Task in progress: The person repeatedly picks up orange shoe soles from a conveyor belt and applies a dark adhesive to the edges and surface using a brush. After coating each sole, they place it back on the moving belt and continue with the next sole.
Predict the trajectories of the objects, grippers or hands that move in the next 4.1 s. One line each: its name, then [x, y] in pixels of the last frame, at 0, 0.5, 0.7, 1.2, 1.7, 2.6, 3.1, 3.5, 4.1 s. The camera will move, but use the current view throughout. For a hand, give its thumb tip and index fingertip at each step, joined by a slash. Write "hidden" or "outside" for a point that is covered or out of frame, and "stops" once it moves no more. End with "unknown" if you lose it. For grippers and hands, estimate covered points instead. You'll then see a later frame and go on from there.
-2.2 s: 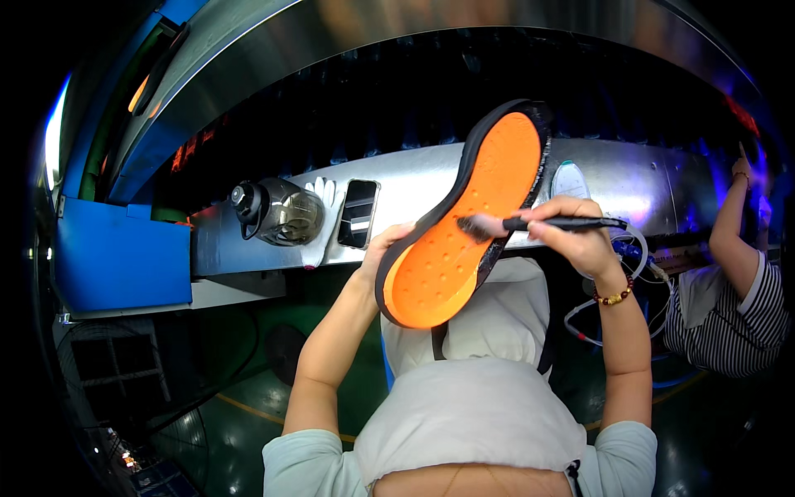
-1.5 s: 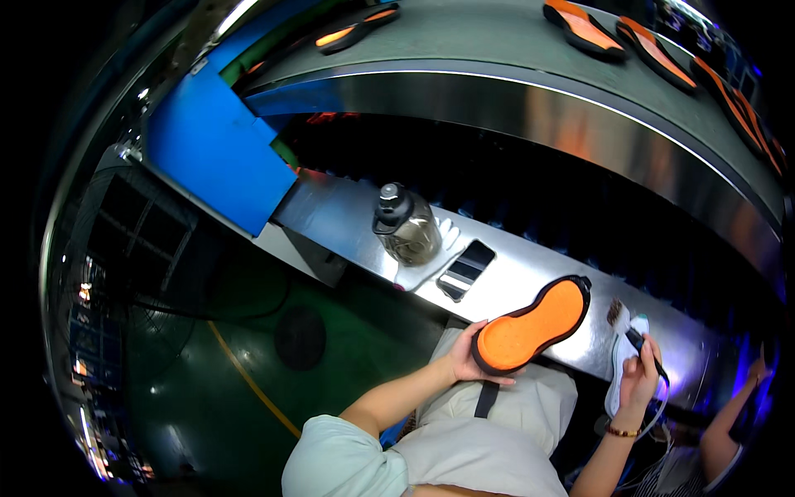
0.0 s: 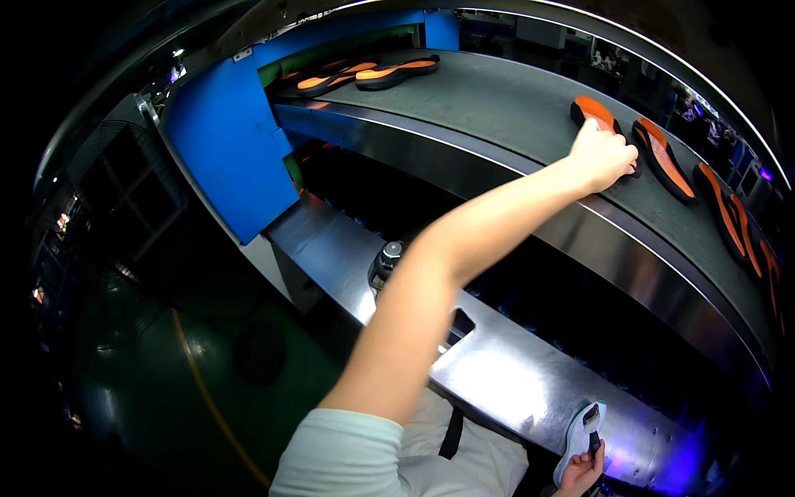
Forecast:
orange and black shoe sole: [604, 134] [511, 205] [320, 143] [328, 86] [322, 257] [546, 397] [527, 365] [533, 405] [530, 366]
black-handled glue brush with tube: [595, 441] [606, 420] [604, 421] [601, 431] [611, 433] [601, 395] [546, 444] [586, 405] [579, 431]
left hand: [631, 174]/[622, 166] [437, 249]/[457, 228] [300, 194]/[310, 175] [320, 97]/[325, 88] [312, 332]/[348, 298] [527, 355]/[570, 377] [518, 328]/[554, 337] [530, 347]/[572, 356] [507, 321]/[553, 319]
right hand: [606, 446]/[602, 438] [616, 428]/[614, 419] [614, 428]/[613, 420] [613, 439]/[612, 431] [612, 439]/[617, 431] [602, 397]/[606, 385] [539, 433]/[544, 426] [575, 409]/[581, 398] [567, 438]/[574, 429]

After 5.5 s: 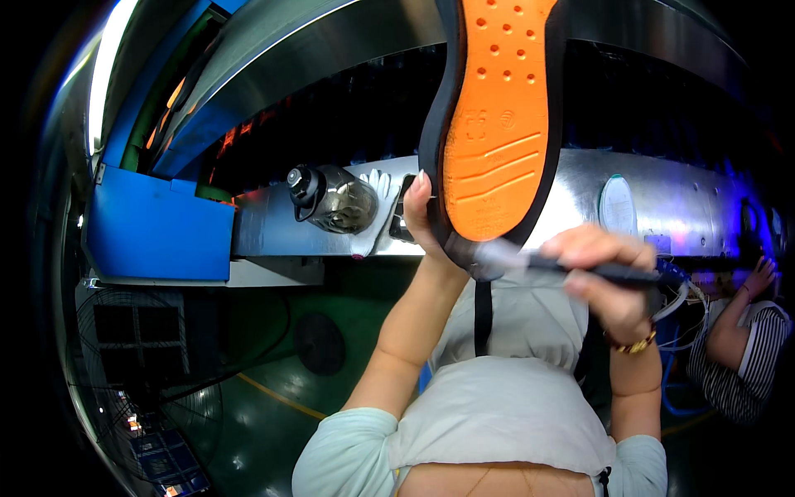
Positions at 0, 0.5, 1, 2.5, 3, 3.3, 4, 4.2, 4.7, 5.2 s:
orange and black shoe sole: [499, 106] [545, 130] [543, 240] [502, 185] [492, 176] [453, 155] [481, 119] [522, 136] [546, 226] [539, 238]
black-handled glue brush with tube: [565, 265] [575, 279] [599, 288] [554, 284] [578, 232] [579, 231] [577, 240] [575, 271] [585, 293] [601, 264]
left hand: [414, 173]/[458, 139] [452, 138]/[500, 133] [495, 198]/[519, 219] [455, 175]/[515, 174] [424, 179]/[473, 145] [381, 174]/[429, 126] [383, 188]/[461, 132] [424, 187]/[480, 165] [507, 196]/[524, 220] [479, 210]/[499, 232]
right hand: [555, 289]/[554, 267] [559, 300]/[556, 287] [584, 294]/[578, 288] [545, 272]/[545, 265] [559, 254]/[555, 237] [562, 263]/[563, 247] [581, 261]/[582, 239] [570, 279]/[567, 261] [579, 307]/[569, 300] [599, 276]/[590, 274]

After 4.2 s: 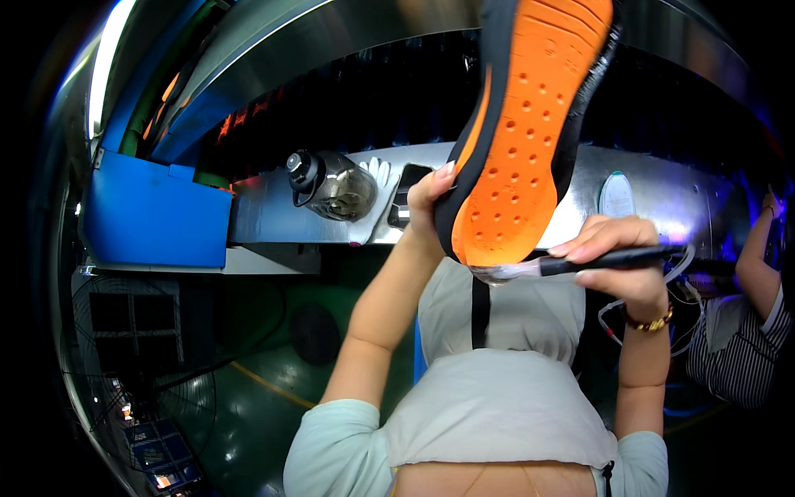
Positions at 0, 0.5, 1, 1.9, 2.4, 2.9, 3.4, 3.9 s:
orange and black shoe sole: [528, 124] [549, 217] [542, 228] [530, 196] [352, 90] [245, 2] stops
orange and black shoe sole: hidden hidden hidden hidden outside outside outside [472, 173]
black-handled glue brush with tube: [578, 262] [587, 285] [604, 256] [590, 199] [642, 194] [628, 205] [635, 209] [652, 208]
left hand: [427, 172]/[484, 152] [511, 184]/[526, 210] [482, 197]/[501, 221] [461, 195]/[504, 191] [279, 145]/[330, 104] outside outside [413, 151]/[504, 138]
right hand: [573, 270]/[570, 251] [580, 298]/[571, 291] [601, 269]/[592, 265] [593, 205]/[588, 189] [651, 206]/[647, 190] [631, 207]/[631, 198] [639, 212]/[640, 199] [658, 220]/[655, 196]

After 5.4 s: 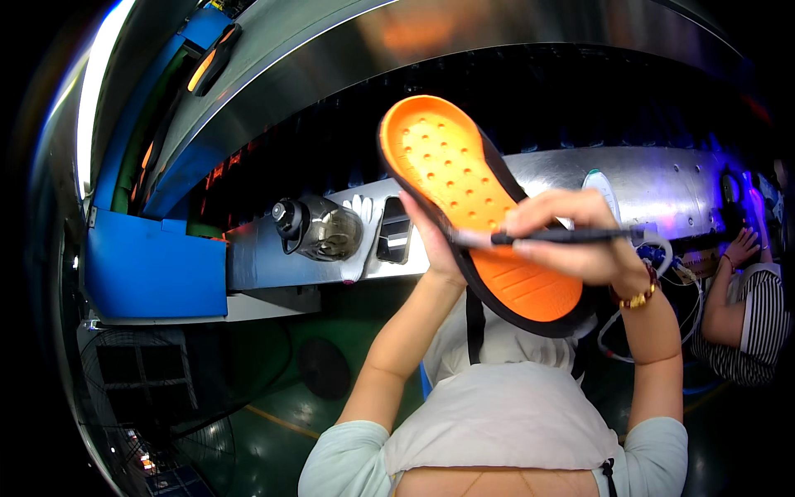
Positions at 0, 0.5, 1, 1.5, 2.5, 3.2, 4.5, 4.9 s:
orange and black shoe sole: [478, 217] [442, 180] [434, 162] [460, 144] [457, 143] [515, 255] [492, 216] [484, 226]
black-handled glue brush with tube: [540, 236] [570, 243] [586, 266] [549, 262] [547, 250] [579, 298] [512, 199] [544, 177]
left hand: [396, 194]/[453, 158] [352, 172]/[400, 126] [319, 137]/[384, 89] [375, 221]/[420, 171] [368, 172]/[408, 142] [470, 212]/[501, 226] [427, 182]/[491, 167] [402, 197]/[478, 168]
right hand: [529, 246]/[520, 232] [559, 270]/[553, 254] [584, 280]/[578, 264] [550, 293]/[551, 272] [548, 275]/[542, 258] [564, 306]/[555, 300] [507, 197]/[504, 185] [533, 206]/[526, 192]

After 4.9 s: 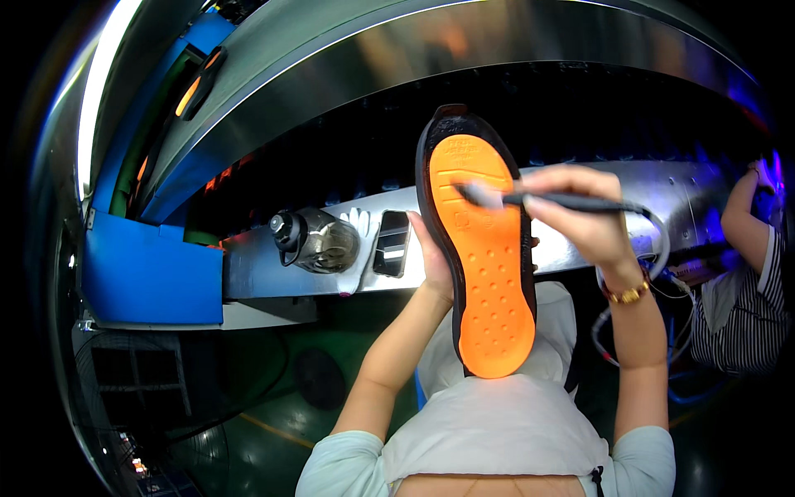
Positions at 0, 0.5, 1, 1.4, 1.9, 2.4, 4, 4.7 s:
orange and black shoe sole: [481, 245] [443, 221] [400, 201] [392, 198] [474, 175] [519, 252] [510, 251] [271, 226]
black-handled glue brush with tube: [540, 199] [536, 278] [543, 290] [561, 302] [534, 312] [544, 313] [590, 186] [607, 186]
left hand: [401, 215]/[475, 187] [369, 209]/[445, 154] [313, 218]/[380, 127] [298, 211]/[372, 119] [397, 233]/[443, 213] [493, 234]/[514, 245] [473, 236]/[502, 240] [235, 304]/[262, 269]
right hand: [529, 226]/[522, 213] [528, 281]/[518, 264] [540, 306]/[533, 287] [558, 305]/[551, 291] [539, 328]/[528, 311] [549, 329]/[539, 327] [579, 187]/[577, 183] [620, 188]/[611, 177]

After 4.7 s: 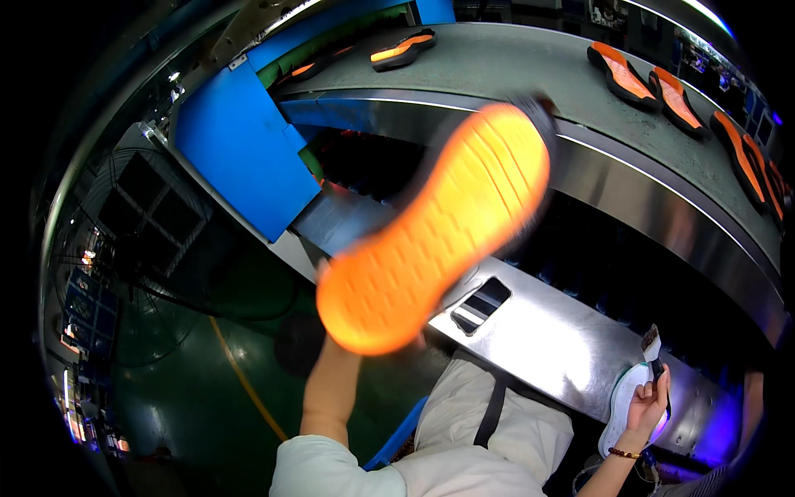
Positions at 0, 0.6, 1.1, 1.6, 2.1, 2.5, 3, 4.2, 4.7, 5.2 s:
orange and black shoe sole: [622, 75] [622, 70] [635, 87] [594, 268] [569, 360] [570, 369] [557, 365] [561, 301] [610, 300] [613, 299]
black-handled glue brush with tube: [658, 370] [650, 382] [645, 395] [661, 388] [624, 362] [625, 324] [622, 360] [610, 415] [615, 396] [579, 423]
left hand: [349, 262]/[404, 257] [634, 79]/[613, 52] [668, 121]/[654, 114] [522, 290]/[574, 279] [539, 305]/[591, 323] [547, 317]/[587, 328] [533, 303]/[578, 310] [507, 251]/[560, 239] [522, 275]/[604, 279] [535, 311]/[583, 304]
right hand: [666, 377]/[665, 365] [657, 388]/[656, 378] [650, 397]/[650, 388] [662, 397]/[667, 384] [625, 367]/[627, 353] [612, 323]/[615, 313] [606, 367]/[609, 355] [590, 430]/[595, 417] [616, 409]/[622, 394] [579, 425]/[586, 414]

